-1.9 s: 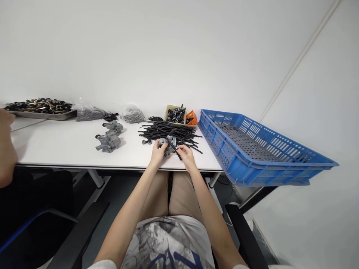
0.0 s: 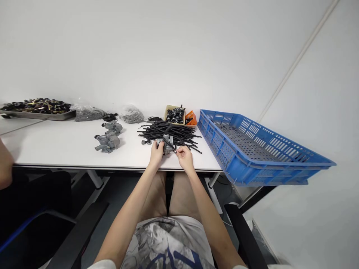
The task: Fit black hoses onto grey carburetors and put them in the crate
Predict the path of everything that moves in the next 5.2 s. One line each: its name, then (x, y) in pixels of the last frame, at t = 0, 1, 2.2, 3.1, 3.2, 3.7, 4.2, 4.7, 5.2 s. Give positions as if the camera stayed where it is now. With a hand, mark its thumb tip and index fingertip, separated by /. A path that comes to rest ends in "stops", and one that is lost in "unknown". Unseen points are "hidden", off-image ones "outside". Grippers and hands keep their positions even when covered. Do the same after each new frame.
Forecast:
grey carburetor: (167, 145) (168, 147) hidden (168, 147) (168, 147) (168, 151) (167, 151) (169, 148) (169, 154)
black rubber hose: (171, 146) (170, 146) (170, 147) (171, 149) (170, 150) (169, 158) (169, 157) (173, 153) (170, 165)
right hand: (176, 150)/(177, 152) (178, 150)/(176, 151) (178, 152)/(176, 153) (176, 152)/(175, 152) (175, 152)/(175, 152) (176, 151)/(173, 143) (176, 148)/(171, 142) (167, 155)/(173, 141) (175, 142)/(173, 134)

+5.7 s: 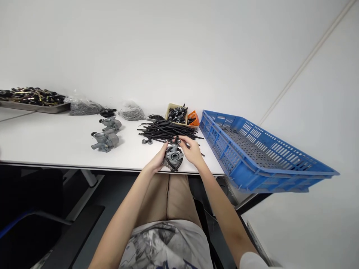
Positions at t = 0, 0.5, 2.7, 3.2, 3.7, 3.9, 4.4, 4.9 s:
grey carburetor: (174, 156) (177, 128) hidden (218, 125) stops
black rubber hose: (174, 167) (184, 133) hidden hidden hidden hidden hidden hidden
small black and silver fitting: hidden hidden hidden hidden hidden (175, 109) (180, 144) (180, 153)
left hand: (168, 140)/(177, 150) (158, 137)/(163, 137) unknown
right hand: (178, 141)/(174, 136) (176, 134)/(181, 122) unknown

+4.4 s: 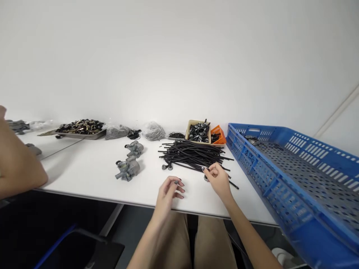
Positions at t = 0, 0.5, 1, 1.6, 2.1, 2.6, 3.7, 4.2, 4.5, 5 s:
grey carburetor: (128, 169) (127, 170) (137, 178) (197, 188) (199, 186) stops
small black and silver fitting: (206, 175) (206, 184) (206, 180) (214, 171) (209, 177) stops
left hand: (178, 182)/(179, 183) (125, 176)/(121, 171) (136, 179)/(133, 186) (202, 189)/(196, 170) (208, 200)/(199, 176) (207, 201)/(199, 177) (208, 201)/(199, 177) (209, 201)/(200, 177) (208, 200)/(199, 176) (208, 197)/(198, 175)
right hand: (204, 167)/(209, 172) (205, 178)/(208, 179) (205, 179)/(205, 181) (217, 171)/(214, 165) (209, 179)/(205, 168) (206, 183)/(203, 170) (206, 183)/(205, 175) (207, 182)/(204, 176) (208, 180)/(204, 176) (208, 179)/(205, 175)

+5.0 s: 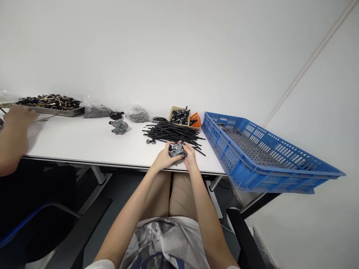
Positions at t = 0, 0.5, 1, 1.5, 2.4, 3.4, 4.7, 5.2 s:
left hand: (181, 156)/(176, 144) (178, 151)/(176, 146) (179, 152)/(176, 147) (179, 152)/(176, 147) (179, 153)/(176, 147) (179, 153)/(177, 147) (172, 147)/(175, 148) (173, 148)/(174, 148)

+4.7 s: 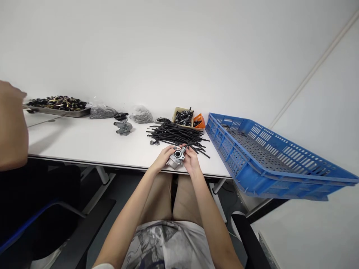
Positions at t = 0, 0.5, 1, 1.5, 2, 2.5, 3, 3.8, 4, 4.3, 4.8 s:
right hand: (184, 147)/(184, 145) (183, 147)/(184, 146) (185, 146)/(183, 145) (185, 146)/(182, 145) (183, 147)/(182, 147) (184, 148)/(184, 146) (183, 149)/(183, 146) (183, 148)/(182, 145) (182, 148)/(183, 146) (183, 148)/(184, 147) (189, 143)/(191, 141)

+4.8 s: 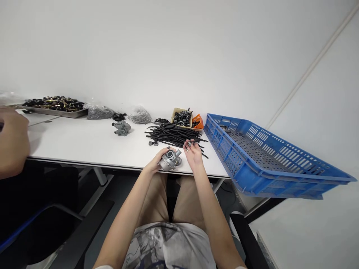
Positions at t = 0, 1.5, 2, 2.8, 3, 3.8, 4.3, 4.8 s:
small black and silver fitting: (190, 144) (186, 145) (185, 147) (183, 150) stops
right hand: (188, 143)/(190, 142) (186, 143)/(188, 139) (184, 148)/(189, 141) (184, 147)/(183, 146) (183, 147)/(182, 146) (183, 146)/(183, 145) (182, 150)/(183, 144) (185, 147)/(184, 144)

